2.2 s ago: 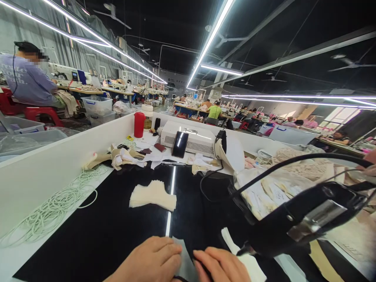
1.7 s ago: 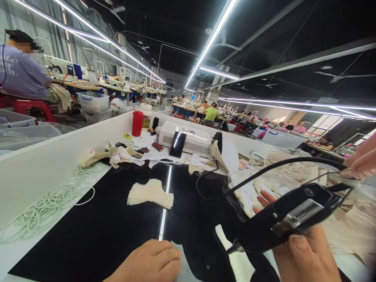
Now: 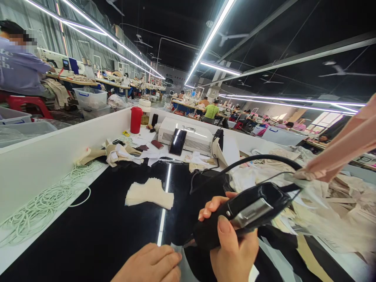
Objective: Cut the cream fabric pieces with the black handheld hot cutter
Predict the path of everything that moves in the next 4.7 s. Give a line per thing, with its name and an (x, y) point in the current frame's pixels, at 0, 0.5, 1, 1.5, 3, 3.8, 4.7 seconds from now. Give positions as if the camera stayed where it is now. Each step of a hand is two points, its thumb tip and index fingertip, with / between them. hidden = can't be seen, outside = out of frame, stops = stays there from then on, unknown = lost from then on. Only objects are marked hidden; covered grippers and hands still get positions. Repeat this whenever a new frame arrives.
black handheld hot cutter: (244, 214) (235, 214) (231, 212) (236, 211) (260, 223) (283, 250) (297, 258)
thin translucent cream fabric piece: hidden (184, 269) (184, 269) (184, 270) (187, 273) (189, 275) (193, 275)
right hand: (219, 211)/(227, 198) (215, 211)/(222, 196) (212, 207)/(218, 195) (215, 206)/(222, 194) (237, 216)/(242, 204) (258, 244)/(260, 223) (277, 255)/(271, 230)

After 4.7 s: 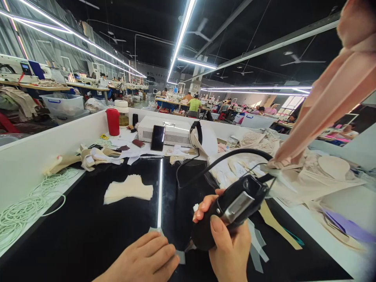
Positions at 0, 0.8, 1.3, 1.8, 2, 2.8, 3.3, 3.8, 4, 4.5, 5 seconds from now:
black handheld hot cutter: (230, 210) (230, 209) (236, 218) (237, 213) (219, 211) (158, 208) (160, 206) (158, 208) (162, 209) (156, 208) (181, 189)
thin translucent cream fabric piece: (169, 249) (168, 248) (167, 248) (168, 249) (165, 251) (130, 265) (136, 264) (135, 266) (135, 268) (129, 261) (146, 255)
left hand: (175, 266)/(180, 258) outside/(181, 255) (182, 281)/(180, 255) outside/(181, 255) (160, 274)/(167, 246) (114, 270)/(123, 261) (119, 273)/(123, 265) (118, 279)/(124, 264) (117, 280)/(124, 266) (111, 260)/(123, 256) (108, 271)/(128, 274)
right hand: (215, 211)/(218, 195) (212, 209)/(216, 195) (217, 216)/(221, 201) (216, 217)/(221, 197) (199, 216)/(207, 196) (135, 218)/(152, 194) (137, 214)/(154, 193) (135, 219)/(151, 195) (139, 215)/(151, 195) (133, 216)/(148, 196) (156, 197)/(175, 176)

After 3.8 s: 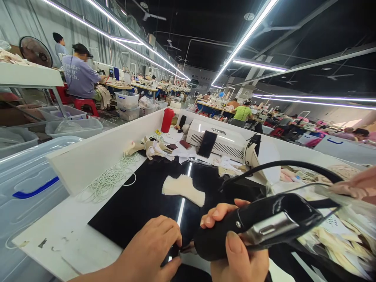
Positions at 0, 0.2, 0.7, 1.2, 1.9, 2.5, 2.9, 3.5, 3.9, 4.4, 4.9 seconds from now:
black handheld hot cutter: (257, 226) (259, 228) (256, 226) (289, 217) (289, 225) (278, 222) (274, 227) (264, 230) (301, 231) (319, 249) (306, 244)
thin translucent cream fabric piece: (187, 260) (187, 262) (184, 253) (198, 256) (203, 254) (198, 252) (195, 255) (190, 254) (201, 245) stops
left hand: (171, 262)/(178, 252) (171, 263)/(179, 255) (168, 242)/(179, 245) (164, 249)/(181, 264) (193, 272)/(211, 246) (188, 277)/(209, 242) (187, 280)/(210, 241) outside/(209, 240) (181, 260)/(188, 252) (183, 217)/(194, 231) (192, 245)/(204, 241)
right hand: (231, 226)/(236, 206) (228, 222)/(235, 206) (229, 222)/(233, 205) (254, 213)/(265, 195) (257, 212)/(264, 204) (244, 212)/(253, 203) (248, 219)/(252, 205) (236, 221)/(241, 206) (266, 218)/(273, 209) (281, 229)/(291, 221) (270, 226)/(280, 220)

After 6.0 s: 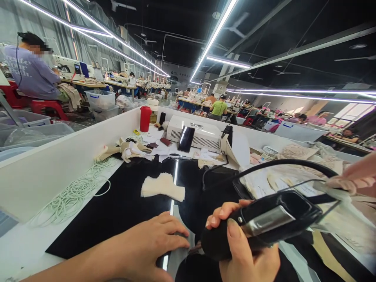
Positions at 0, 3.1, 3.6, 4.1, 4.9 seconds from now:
black handheld hot cutter: (260, 224) hidden hidden (295, 247) (287, 230)
thin translucent cream fabric piece: (182, 246) (192, 250) (191, 252) (192, 253) (195, 249)
left hand: outside/(197, 253) outside/(192, 266) outside/(192, 268) outside/(191, 271) outside/(199, 273)

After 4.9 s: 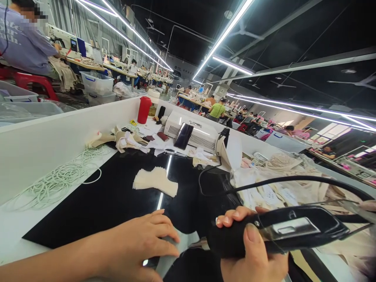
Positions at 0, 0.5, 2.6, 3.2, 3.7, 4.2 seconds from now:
black handheld hot cutter: (276, 232) (284, 230) (299, 210) stops
thin translucent cream fabric piece: (182, 243) (182, 245) (163, 197) (155, 180) (159, 180) (154, 179)
left hand: outside/(184, 265) outside/(183, 264) (161, 199)/(165, 182) (152, 175)/(162, 165) (155, 176)/(162, 169) (185, 244)/(196, 256)
right hand: (244, 218)/(256, 211) (252, 211)/(266, 209) unknown

